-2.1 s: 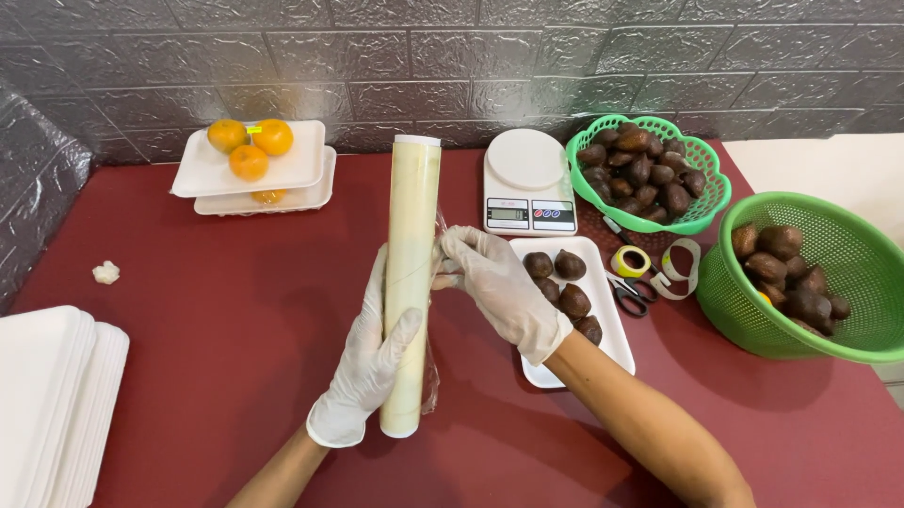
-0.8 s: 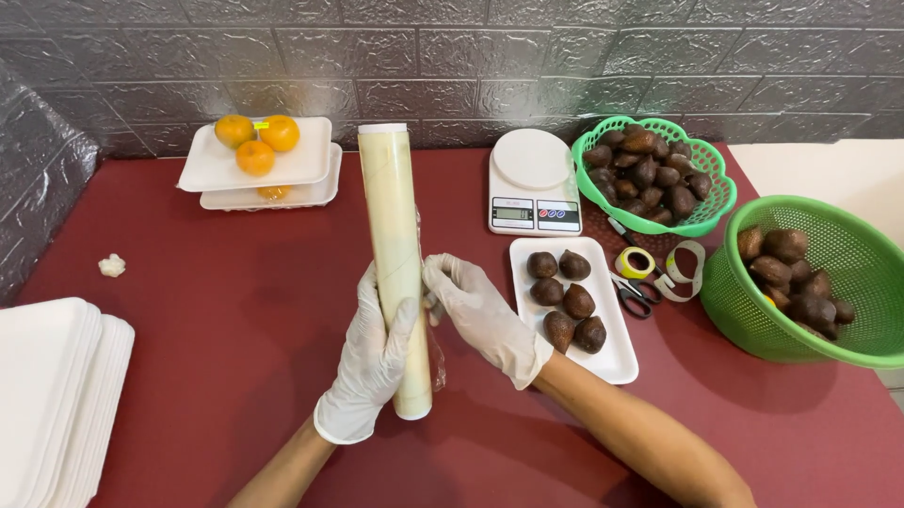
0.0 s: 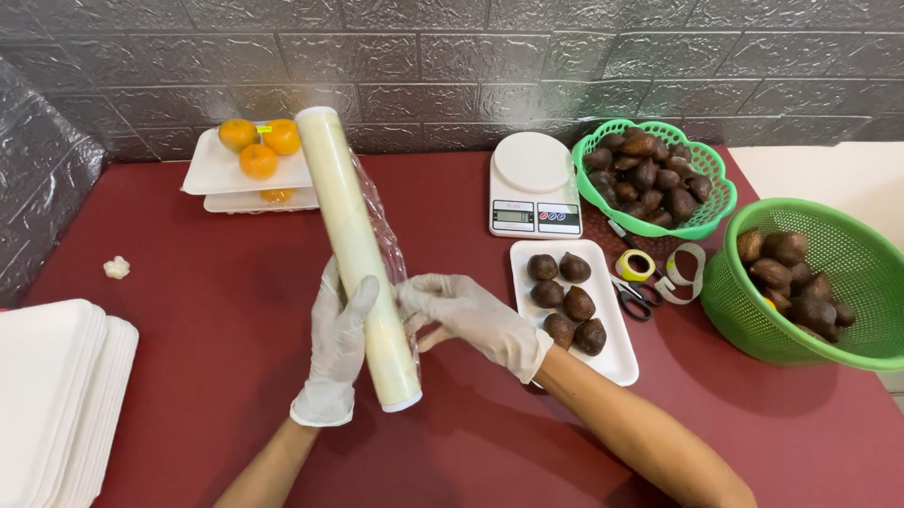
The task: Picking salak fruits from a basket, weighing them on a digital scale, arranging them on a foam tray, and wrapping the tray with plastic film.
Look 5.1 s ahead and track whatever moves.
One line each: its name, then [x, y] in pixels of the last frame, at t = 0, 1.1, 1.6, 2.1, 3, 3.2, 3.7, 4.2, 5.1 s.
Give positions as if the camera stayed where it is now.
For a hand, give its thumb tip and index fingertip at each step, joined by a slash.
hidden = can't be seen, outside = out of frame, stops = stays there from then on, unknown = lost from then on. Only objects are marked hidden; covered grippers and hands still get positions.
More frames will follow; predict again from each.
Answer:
roll of plastic cling film: [360, 264] [376, 295] [411, 319] [404, 313] [370, 289] [372, 289] [360, 292] [342, 288] [344, 314]
left hand: [372, 275]/[350, 244] [399, 297]/[392, 269] [431, 336]/[432, 298] [434, 333]/[413, 282] [374, 275]/[363, 260] [383, 273]/[360, 252] [342, 262]/[378, 260] [340, 258]/[361, 270] [323, 275]/[376, 276]
right hand: [395, 291]/[391, 305] [455, 225]/[427, 244] [489, 202]/[490, 231] [508, 198]/[500, 214] [424, 256]/[390, 289] [410, 288]/[402, 302] [438, 270]/[433, 282] [452, 256]/[447, 268] [440, 265]/[415, 275]

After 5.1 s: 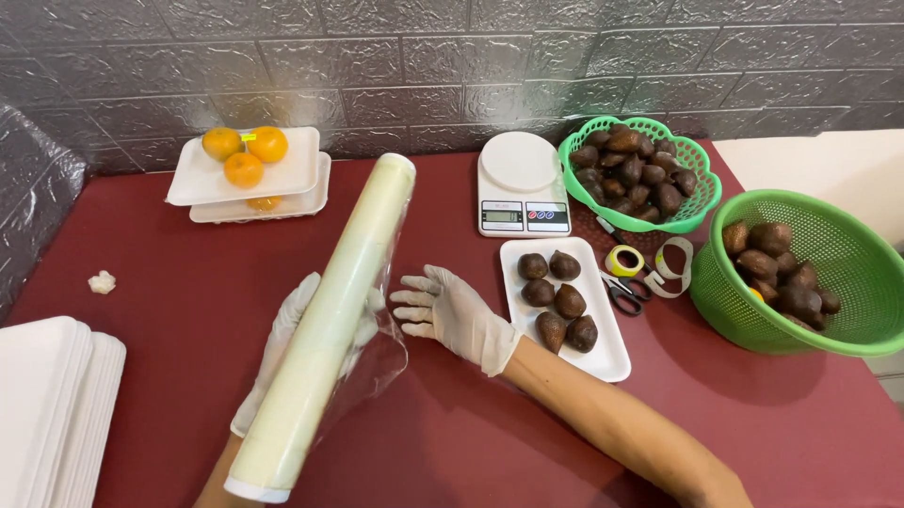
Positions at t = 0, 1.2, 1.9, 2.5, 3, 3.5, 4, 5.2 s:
roll of plastic cling film: [331, 322] [331, 314] [352, 311] [316, 301] [289, 303] [234, 309] [352, 287] [360, 300]
left hand: [308, 283]/[362, 282] [317, 269]/[354, 277] [351, 289]/[369, 274] [314, 272]/[343, 258] [288, 261]/[314, 271] [224, 266]/[268, 281] [360, 241]/[360, 263] [376, 260]/[386, 290]
right hand: [428, 268]/[404, 279] [500, 205]/[491, 218] [516, 197]/[506, 199] [526, 189]/[517, 192] [481, 211]/[479, 221] [525, 174]/[520, 166] [542, 160]/[540, 149] [488, 187]/[494, 166]

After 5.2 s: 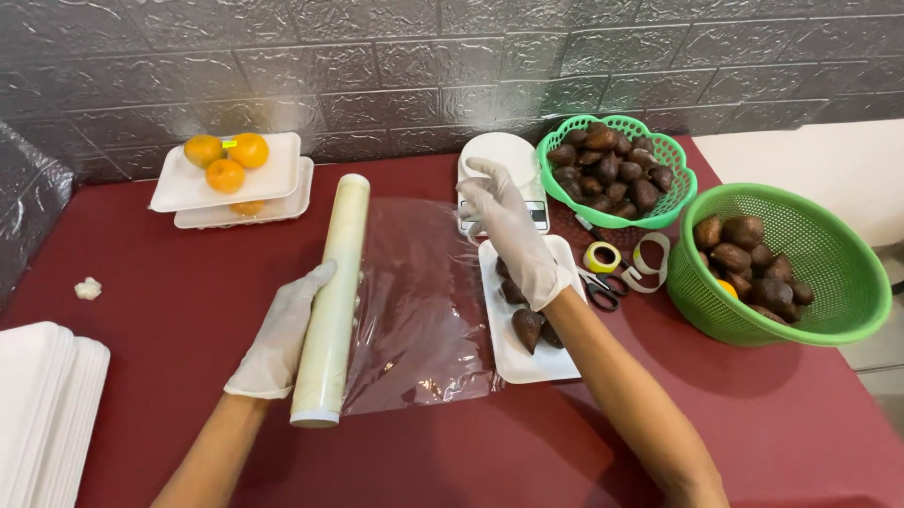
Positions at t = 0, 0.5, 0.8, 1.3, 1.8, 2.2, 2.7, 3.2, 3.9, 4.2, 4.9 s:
roll of plastic cling film: [335, 298] [322, 329] [313, 333] [314, 338] [310, 338] stops
left hand: [349, 259]/[362, 288] [321, 300]/[326, 306] [316, 299]/[302, 298] [307, 315]/[285, 303] [302, 316]/[278, 289] [296, 320]/[286, 280] [298, 320]/[287, 279] [303, 316]/[284, 279] [344, 305]/[336, 283] [452, 310]/[456, 307] [482, 315]/[479, 317]
right hand: [461, 186]/[469, 165] [414, 354]/[424, 263] [438, 354]/[439, 262] [424, 354]/[434, 256] [464, 388]/[422, 280] [434, 386]/[423, 276] [407, 336]/[422, 245] [406, 304]/[431, 228] [554, 263]/[553, 248] [589, 291]/[585, 280] [580, 300]/[579, 295]

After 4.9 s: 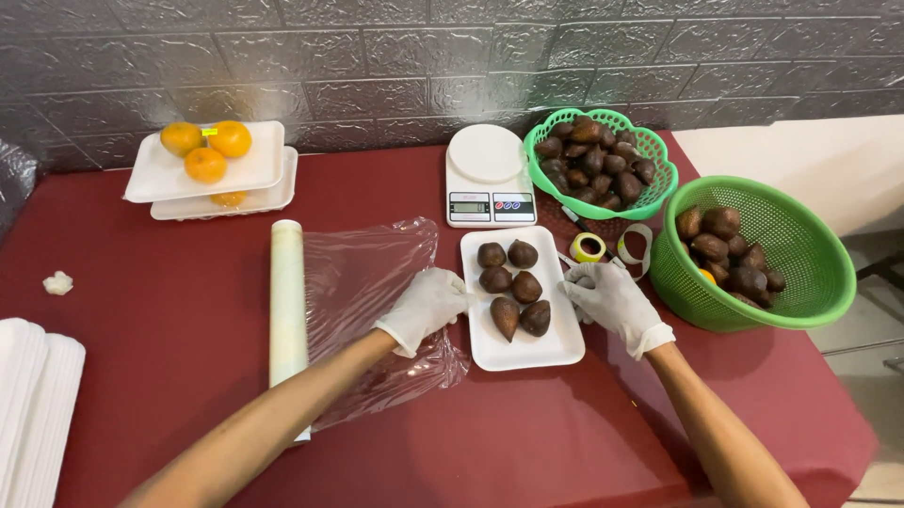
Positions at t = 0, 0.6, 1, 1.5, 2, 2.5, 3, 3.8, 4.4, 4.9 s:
white foam tray with six salak fruits: [521, 296] [401, 295] [378, 304] stops
left hand: [469, 307]/[466, 309] [343, 305]/[348, 308] [324, 316]/[324, 316] [325, 315]/[318, 312] [329, 315]/[317, 307] [330, 314]/[318, 305] [330, 318]/[317, 307] [332, 317]/[320, 306] [332, 318]/[319, 306] [320, 300]/[314, 296]
right hand: [565, 291]/[564, 286] [452, 287]/[449, 286] [428, 297]/[425, 298] [425, 300]/[423, 301] [436, 281]/[436, 276] [444, 309]/[442, 287] [436, 310]/[428, 270] [400, 313]/[394, 264] [409, 316]/[401, 273] [356, 315]/[338, 258]

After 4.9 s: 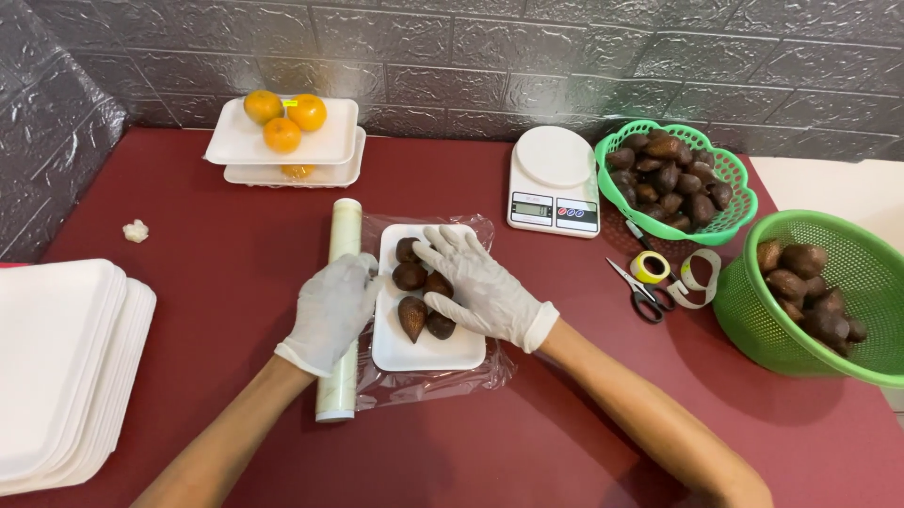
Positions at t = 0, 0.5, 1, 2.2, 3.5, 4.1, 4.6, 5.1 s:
roll of plastic cling film: [340, 308] [340, 307] [303, 297] [368, 263] [472, 288] [474, 290] stops
left hand: [381, 279]/[373, 274] [367, 297]/[323, 248] [320, 264]/[317, 256] [408, 231]/[371, 241] [393, 213]/[386, 201] [392, 212]/[389, 202] [383, 190]/[386, 191] [428, 189]/[435, 202]
right hand: [420, 299]/[410, 241] [402, 316]/[394, 276] [402, 314]/[396, 276] [401, 312]/[397, 265] [457, 259]/[466, 273] stops

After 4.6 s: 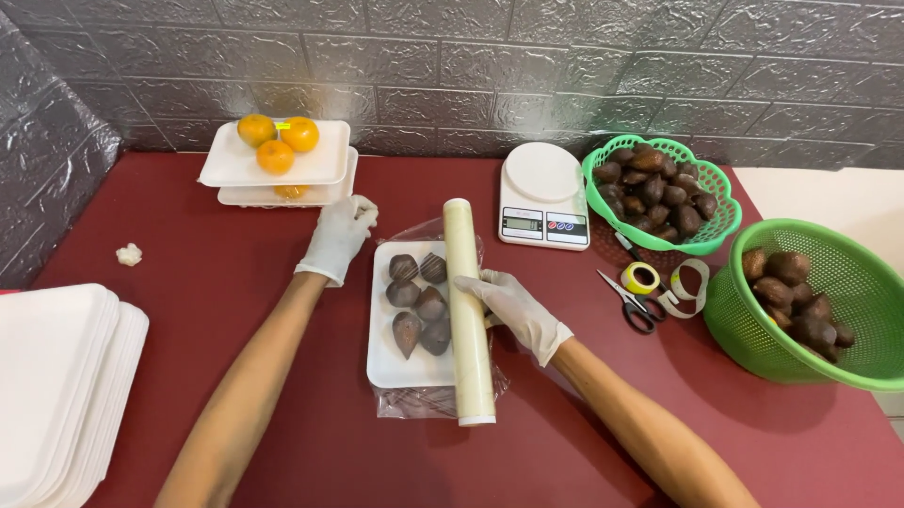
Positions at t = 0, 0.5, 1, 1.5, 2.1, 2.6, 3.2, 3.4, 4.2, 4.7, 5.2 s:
roll of plastic cling film: [468, 310] [470, 312] [470, 312] [474, 312] [507, 309] stops
left hand: [374, 213]/[377, 213] [417, 211]/[426, 223] [434, 191]/[432, 210] [430, 191]/[434, 210] [433, 207]/[442, 233] [433, 234]/[428, 205] [447, 471]/[477, 402] [444, 472]/[466, 406] [411, 311]/[417, 276] [468, 226]/[476, 244] [441, 215]/[437, 208]
right hand: [447, 278]/[459, 293] [447, 276]/[461, 293] [452, 277]/[463, 292] [451, 276]/[466, 288] [475, 287]/[502, 269] [479, 290]/[487, 250] [473, 291]/[474, 250] [482, 288]/[478, 248] [485, 299]/[481, 253] [488, 302]/[487, 248] [485, 303]/[486, 247]

